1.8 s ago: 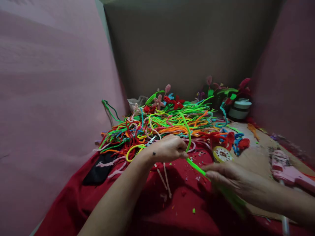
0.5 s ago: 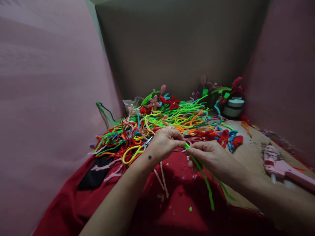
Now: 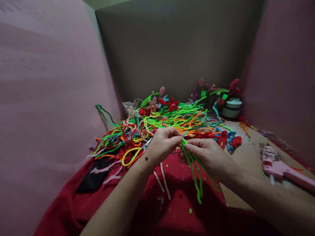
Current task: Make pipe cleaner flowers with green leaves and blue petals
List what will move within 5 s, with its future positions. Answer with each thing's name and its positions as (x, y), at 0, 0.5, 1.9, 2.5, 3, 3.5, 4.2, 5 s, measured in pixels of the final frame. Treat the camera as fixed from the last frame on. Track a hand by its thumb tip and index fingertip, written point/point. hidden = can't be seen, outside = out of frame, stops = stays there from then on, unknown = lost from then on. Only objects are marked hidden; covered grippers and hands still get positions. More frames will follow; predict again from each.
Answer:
green pipe cleaner leaf: (193, 164) (196, 159) (188, 143) (186, 142) (195, 152) (195, 157) (196, 144) (206, 151)
left hand: (183, 140)/(183, 141) (184, 133)/(183, 134) (192, 138)/(183, 146) (177, 128)/(170, 136) (196, 150)/(199, 146) (194, 156)/(193, 161) (191, 147)/(195, 151) (201, 153)/(203, 157)
right hand: (182, 145)/(179, 152) (183, 150)/(183, 155) (191, 155)/(192, 161) (193, 153)/(195, 161) (196, 157)/(201, 164) (198, 162)/(206, 168) (199, 145)/(200, 151) (203, 148)/(205, 150)

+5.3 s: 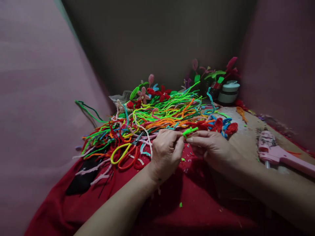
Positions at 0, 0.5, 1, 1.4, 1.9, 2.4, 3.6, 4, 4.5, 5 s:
green pipe cleaner leaf: (187, 133) (189, 144) (191, 152) (180, 124) (176, 131) (177, 132) (181, 141) (182, 136) (217, 105) (211, 114)
left hand: (182, 137)/(185, 140) (185, 145)/(184, 149) (185, 146)/(185, 149) (181, 134)/(180, 139) (189, 138)/(188, 148) (186, 137)/(189, 137) (173, 126)/(172, 133) (163, 120)/(163, 124) (174, 133)/(175, 137) (163, 128)/(166, 131)
right hand: (188, 140)/(189, 143) (191, 140)/(190, 147) (189, 149)/(193, 156) (191, 136)/(193, 142) (186, 147)/(187, 154) (186, 148)/(188, 156) (186, 152)/(196, 162) (186, 148)/(197, 158) (218, 115)/(217, 108) (212, 119)/(211, 119)

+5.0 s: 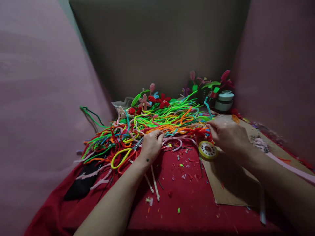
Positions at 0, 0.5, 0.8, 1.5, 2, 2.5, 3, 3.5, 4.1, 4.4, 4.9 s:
long green pipe cleaner: hidden hidden (166, 113) (152, 82) (192, 116) (200, 126) (208, 124) (209, 125) (189, 133) stops
green pipe cleaner: hidden hidden (162, 114) (144, 73) (172, 107) (180, 134) (184, 132) (208, 170) (187, 132) stops
left hand: (163, 134)/(166, 137) (162, 122)/(165, 121) (171, 120)/(170, 118) (155, 83)/(157, 83) (175, 103)/(176, 103) (185, 127)/(185, 127) (187, 138)/(186, 132) (203, 168)/(208, 169) (189, 136)/(187, 132) (190, 139)/(186, 133) (189, 136)/(184, 133)
right hand: (209, 127)/(208, 126) (182, 155)/(182, 159) (184, 152)/(182, 155) (186, 146)/(182, 149) (201, 123)/(199, 124) (198, 126)/(195, 124) (204, 121)/(201, 118) (198, 126)/(198, 122) (193, 133)/(193, 131) stops

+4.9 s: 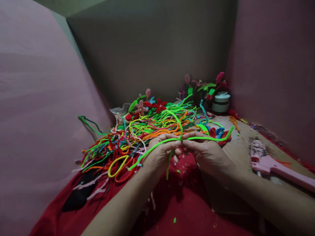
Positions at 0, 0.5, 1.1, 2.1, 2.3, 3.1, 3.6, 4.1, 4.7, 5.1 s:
long green pipe cleaner: (182, 139) (181, 140) (182, 153) (183, 141) (181, 144) (182, 146) (173, 156) (178, 148) (182, 147) (174, 145)
green pipe cleaner: (181, 138) (181, 137) (187, 138) (183, 148) (180, 148) (179, 149) (173, 156) (178, 148) (178, 143) (174, 145)
left hand: (182, 143)/(178, 140) (180, 141)/(179, 142) (182, 151)/(181, 152) (176, 150)/(180, 151) (176, 149)/(181, 149) (186, 150)/(188, 147) (159, 126)/(155, 135) (144, 126)/(141, 126) (179, 144)/(176, 149) (174, 137)/(175, 142)
right hand: (184, 141)/(184, 139) (185, 146)/(180, 145) (184, 153)/(173, 152) (178, 147)/(186, 155) (178, 146)/(187, 156) (181, 154)/(187, 160) (173, 158)/(178, 166) (179, 149)/(179, 156) (179, 148)/(183, 155) (176, 154)/(172, 154)

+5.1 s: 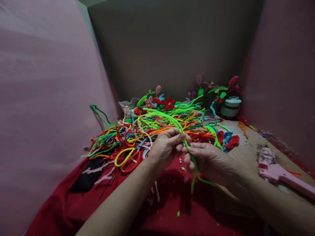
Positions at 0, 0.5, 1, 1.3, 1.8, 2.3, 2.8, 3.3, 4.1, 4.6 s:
long green pipe cleaner: (186, 142) (173, 141) (169, 138) (172, 135) (185, 140) (188, 139) (192, 140) (195, 142) (195, 160) (194, 152)
green pipe cleaner: (186, 142) (173, 141) (169, 138) (172, 135) (184, 139) (186, 139) (192, 140) (192, 143) (195, 158) (194, 152)
left hand: (187, 133)/(187, 138) (171, 124)/(168, 125) (162, 123)/(159, 123) (172, 125)/(167, 127) (188, 139)/(180, 144) (188, 136)/(184, 148) (189, 141)/(192, 134) (188, 144)/(187, 148) (192, 154)/(196, 154) (194, 158)/(195, 168)
right hand: (187, 150)/(182, 150) (181, 162)/(181, 167) (181, 164)/(188, 174) (189, 146)/(180, 146) (186, 145)/(187, 152) (190, 141)/(193, 148) (192, 142)/(201, 146) (190, 143)/(201, 151) (199, 150)/(206, 153) (200, 158)/(200, 166)

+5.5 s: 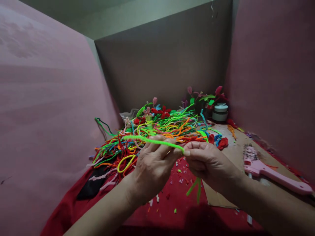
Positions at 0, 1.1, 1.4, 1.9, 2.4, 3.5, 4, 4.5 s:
long green pipe cleaner: (183, 150) (185, 142) (185, 142) (182, 149) (182, 156) (179, 162) (171, 155) (179, 164)
green pipe cleaner: (183, 150) (185, 142) (185, 141) (174, 140) (173, 146) (172, 150) (165, 145) (168, 149)
left hand: (178, 157)/(185, 155) (185, 144)/(185, 146) (183, 142)/(186, 146) (171, 138)/(171, 142) (169, 144)/(170, 146) (168, 143)/(167, 144) (162, 138)/(159, 140) (166, 144)/(164, 147)
right hand: (184, 153)/(192, 157) (187, 144)/(187, 145) (187, 144)/(186, 146) (181, 147)/(177, 151) (178, 156)/(176, 159) (174, 165)/(175, 169) (176, 166)/(175, 173) (181, 146)/(175, 142)

